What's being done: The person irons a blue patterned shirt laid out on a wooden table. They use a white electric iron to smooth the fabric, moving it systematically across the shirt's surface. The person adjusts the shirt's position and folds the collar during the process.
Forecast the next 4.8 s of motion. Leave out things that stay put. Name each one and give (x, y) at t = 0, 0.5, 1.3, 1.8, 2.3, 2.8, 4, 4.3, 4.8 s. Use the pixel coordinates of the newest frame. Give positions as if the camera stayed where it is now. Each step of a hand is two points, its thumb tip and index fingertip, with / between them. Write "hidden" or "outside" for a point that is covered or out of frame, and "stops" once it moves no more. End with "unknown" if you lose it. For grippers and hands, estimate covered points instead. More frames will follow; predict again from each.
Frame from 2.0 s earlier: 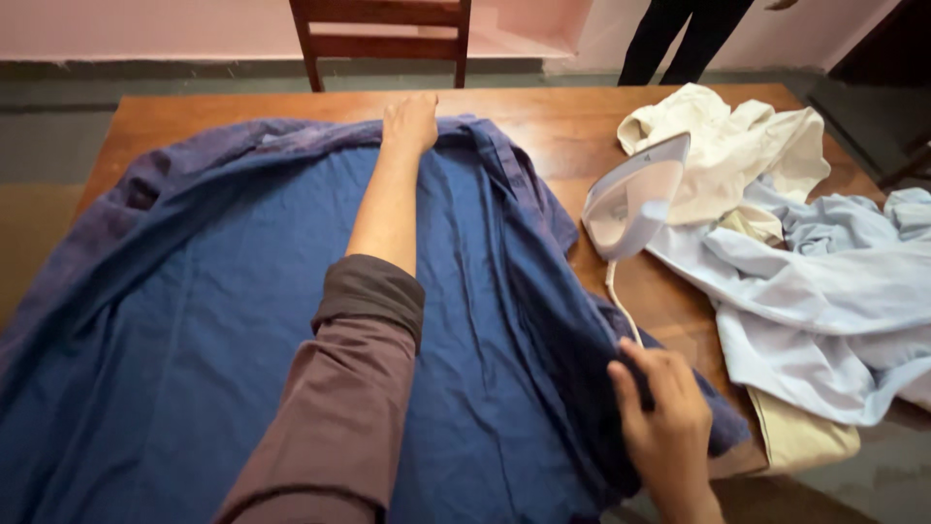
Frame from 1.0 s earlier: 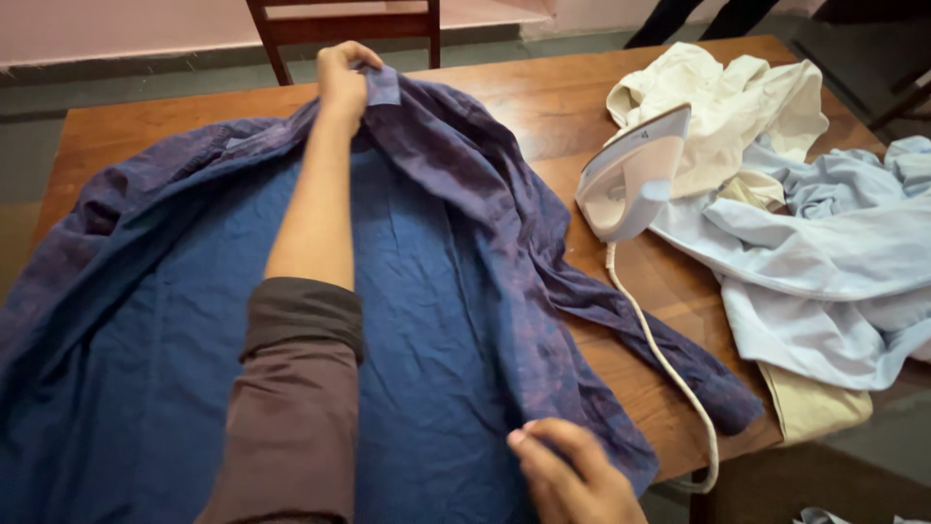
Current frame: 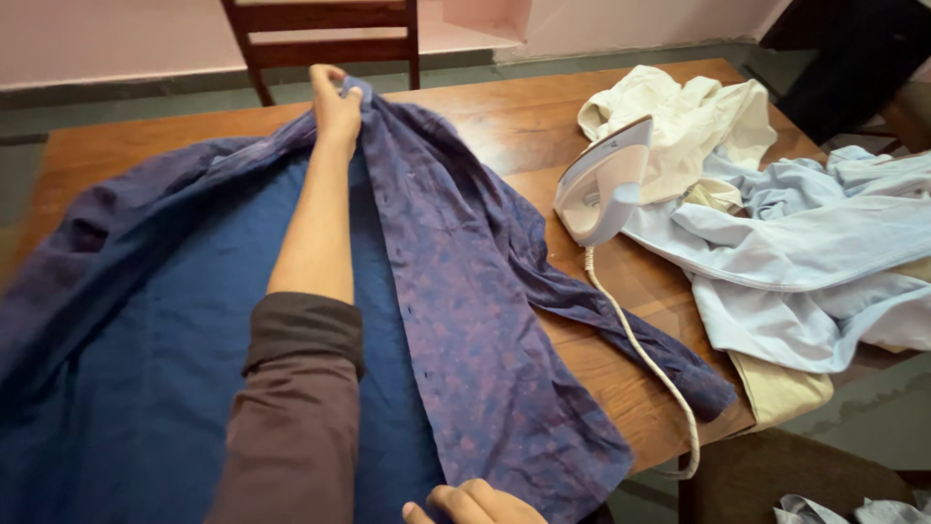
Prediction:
blue and purple patterned shirt: (327, 327) (312, 324) (308, 331) (290, 363) (284, 380) (304, 355) (303, 348) (314, 348) (311, 334)
left hand: (357, 93)/(344, 78) (342, 127)/(346, 94) (449, 366)/(439, 315) (383, 413)/(354, 367) (339, 411)/(317, 367) (376, 465)/(375, 427) (347, 153)/(338, 135) (349, 137)/(339, 109) (345, 148)/(347, 125)
right hand: (437, 511)/(411, 503) outside (573, 463)/(578, 433) outside/(494, 485) (505, 520)/(494, 478) (667, 448)/(662, 431) (450, 238)/(447, 220) (416, 131)/(429, 122) (450, 121)/(446, 107)

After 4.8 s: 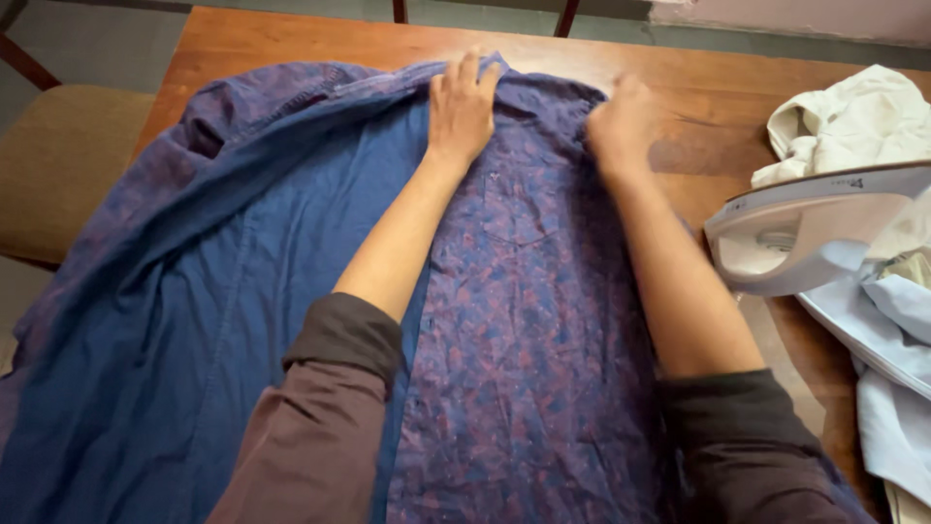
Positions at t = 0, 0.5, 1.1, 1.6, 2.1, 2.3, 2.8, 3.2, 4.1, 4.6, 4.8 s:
blue and purple patterned shirt: (393, 298) (396, 309) (399, 289) (398, 299) (408, 303) (403, 302) (397, 316) (403, 320) (383, 337) stops
white and blue electric iron: (807, 233) (807, 233) (807, 233) (807, 233) (807, 233) (807, 233) (807, 233) (807, 233) (797, 233) (816, 206) (855, 243)
left hand: (484, 101)/(494, 75) (520, 151)/(505, 111) (418, 163)/(409, 130) (458, 110)/(445, 81) (474, 88)/(469, 75) (469, 86)/(466, 72) (578, 190)/(572, 150) (581, 184)/(575, 138) outside/(544, 469) outside/(520, 498) outside/(502, 490)
right hand: (619, 98)/(620, 79) (529, 178)/(557, 143) (579, 160)/(594, 131) (515, 225)/(530, 184) outside/(423, 494) outside/(421, 503) (549, 505)/(576, 438) (597, 492)/(629, 429) (772, 320)/(843, 309) (832, 257)/(919, 235) (915, 285)/outside

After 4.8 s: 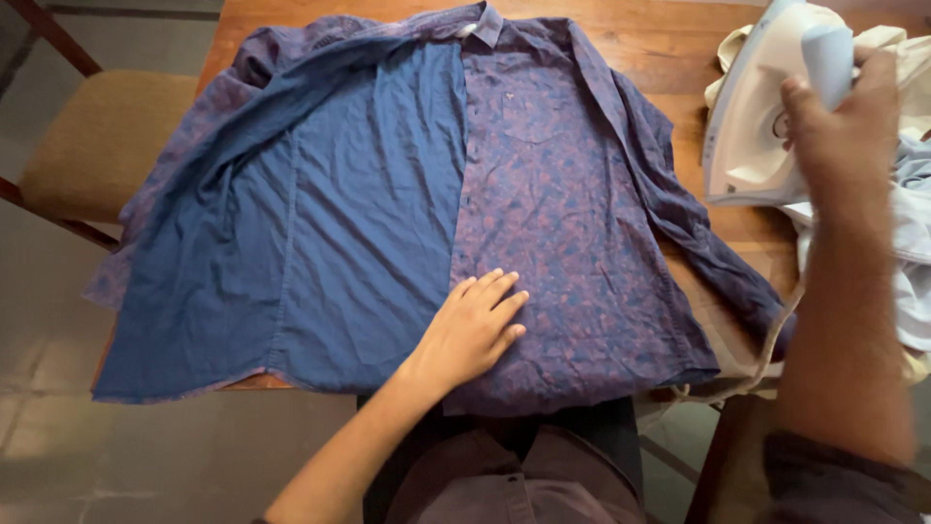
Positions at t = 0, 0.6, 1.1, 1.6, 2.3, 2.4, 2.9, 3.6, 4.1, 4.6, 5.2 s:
blue and purple patterned shirt: (422, 204) (422, 204) (422, 204) (431, 197) (444, 208) (444, 207) (427, 195) (439, 194) (420, 170) (425, 186) (428, 192)
white and blue electric iron: (775, 105) (563, 163) (554, 155) (541, 114) (544, 138) (541, 136) (530, 119) (524, 82) (509, 70) (509, 93) (512, 102)
left hand: (520, 328)/(524, 291) (481, 151)/(464, 120) (500, 163)/(484, 124) (488, 142)/(478, 132) (551, 48)/(547, 36) (548, 48)/(548, 28) (470, 43)/(456, 37) (461, 29)/(453, 30) (501, 144)/(495, 129) (534, 323)/(517, 268) (436, 429)/(424, 396)
right hand: (798, 88)/(844, 60) (574, 138)/(577, 118) (549, 105)/(550, 105) (539, 60)/(549, 50) (542, 95)/(547, 87) (540, 94)/(547, 85) (528, 71)/(532, 70) (517, 34)/(522, 30) (504, 14)/(510, 19) (501, 41)/(513, 38) (504, 46)/(516, 48)

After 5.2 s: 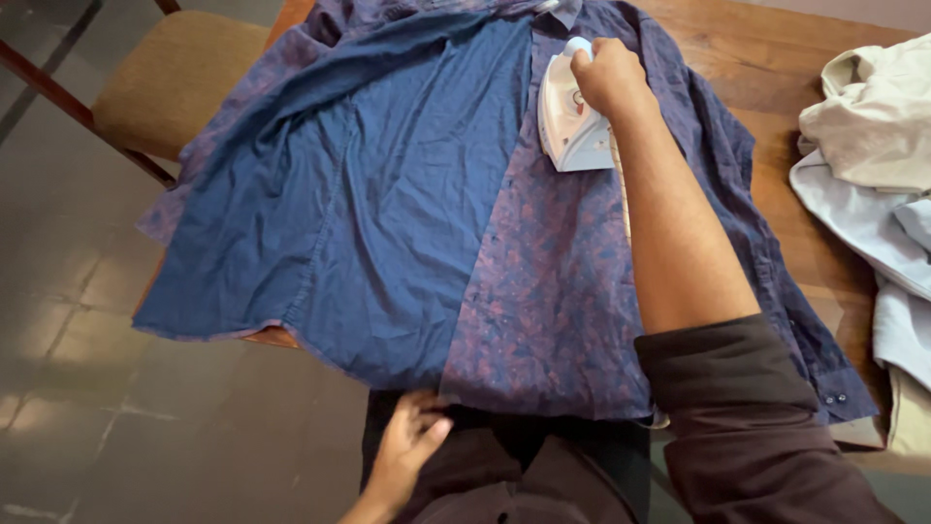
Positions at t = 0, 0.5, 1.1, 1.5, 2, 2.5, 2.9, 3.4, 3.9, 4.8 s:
white and blue electric iron: (576, 109) (580, 110) (574, 123) (571, 98) (574, 80) (568, 114) (557, 164) (561, 271) (591, 209) (635, 136)
left hand: (440, 427)/(433, 391) (387, 425)/(389, 417) (585, 427)/(611, 397) (619, 448)/(621, 435) (589, 379)/(594, 367) (522, 337)/(527, 292) (520, 421)/(528, 381) (526, 152)/(532, 146) (531, 171)/(526, 139) (528, 170)/(525, 135)
right hand: (579, 51)/(591, 54) (583, 52)/(596, 55) (576, 66)/(590, 70) (575, 41)/(586, 48) (576, 25)/(586, 27) (572, 54)/(587, 61) (561, 105)/(576, 112) (562, 222)/(575, 233) (597, 156)/(620, 150) (646, 81)/(666, 70)

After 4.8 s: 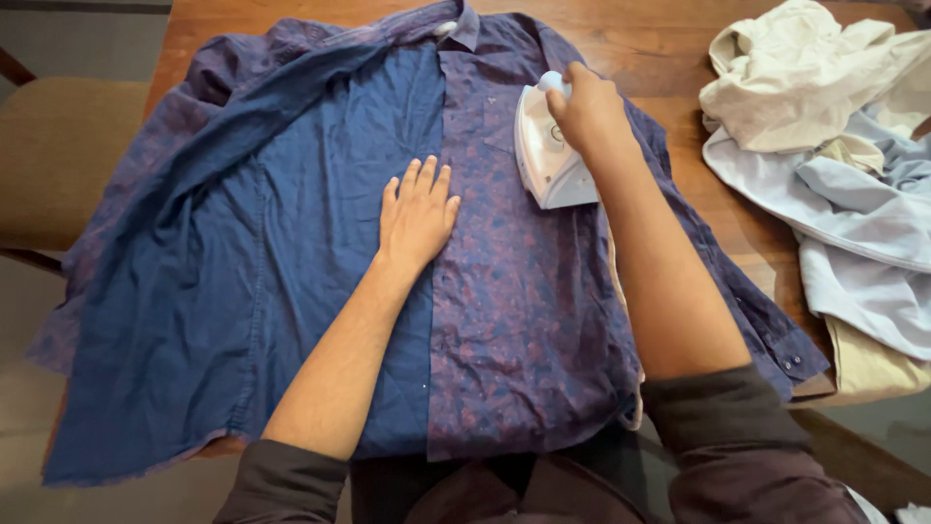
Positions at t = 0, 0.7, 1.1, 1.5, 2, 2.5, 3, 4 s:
blue and purple patterned shirt: (400, 233) (400, 233) (400, 233) (400, 233) (400, 233) (420, 201) (416, 200) (408, 210)
white and blue electric iron: (553, 146) (573, 283) (569, 257) (590, 171) (579, 121) (557, 76) (535, 53) (529, 59)
left hand: (456, 200)/(444, 164) (453, 204)/(443, 171) (448, 204)/(438, 172) (454, 192)/(446, 161) (516, 105)/(511, 85) (518, 89)/(501, 40) (458, 55)/(466, 35) (448, 40)/(450, 26)
right hand: (550, 92)/(568, 78) (580, 250)/(597, 214) (573, 220)/(591, 196) (596, 128)/(612, 105) (583, 80)/(592, 54) (554, 33)/(563, 12) (533, 13)/outside (534, 8)/outside

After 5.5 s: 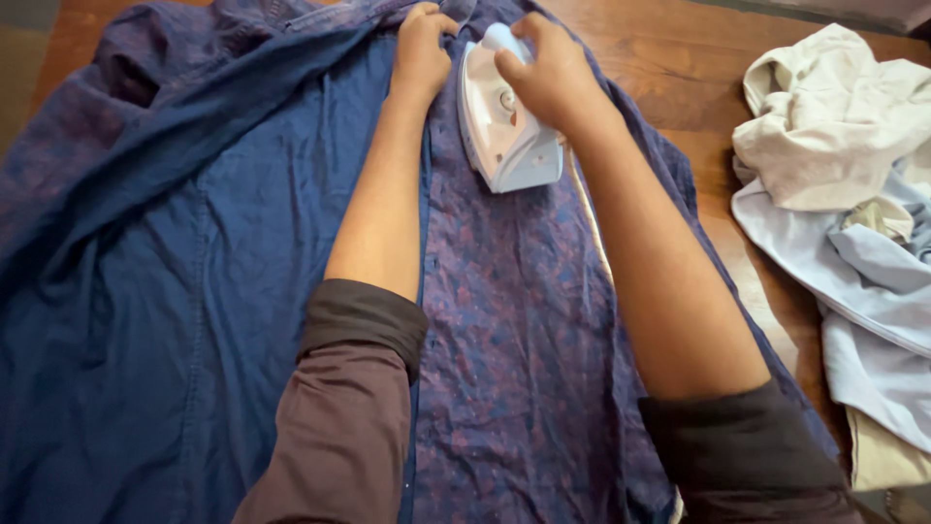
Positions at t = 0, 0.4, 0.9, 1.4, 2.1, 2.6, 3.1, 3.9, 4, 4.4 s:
blue and purple patterned shirt: (386, 255) (382, 285) (382, 285) (382, 285) (382, 285) (382, 285) (382, 285) (397, 332) (388, 334) (384, 306)
white and blue electric iron: (506, 114) (527, 175) (543, 262) (556, 381) (593, 335) (609, 206) (595, 163) (548, 153) (547, 156) (572, 174)
left hand: (438, 43)/(452, 24) (440, 139)/(444, 120) (457, 343)/(461, 290) (469, 487)/(476, 431) (515, 438)/(510, 416) (529, 219)/(521, 182) (527, 155)/(523, 115) (665, 334)/(716, 330) (700, 369)/(714, 329) (700, 405)/(691, 350)
right hand: (500, 56)/(520, 29) (519, 121)/(538, 92) (542, 211)/(561, 177) (556, 334)/(576, 291) (604, 285)/(619, 258) (620, 149)/(636, 122) (601, 108)/(614, 82) (560, 88)/(580, 83) (553, 90)/(573, 83) (575, 126)/(593, 112)

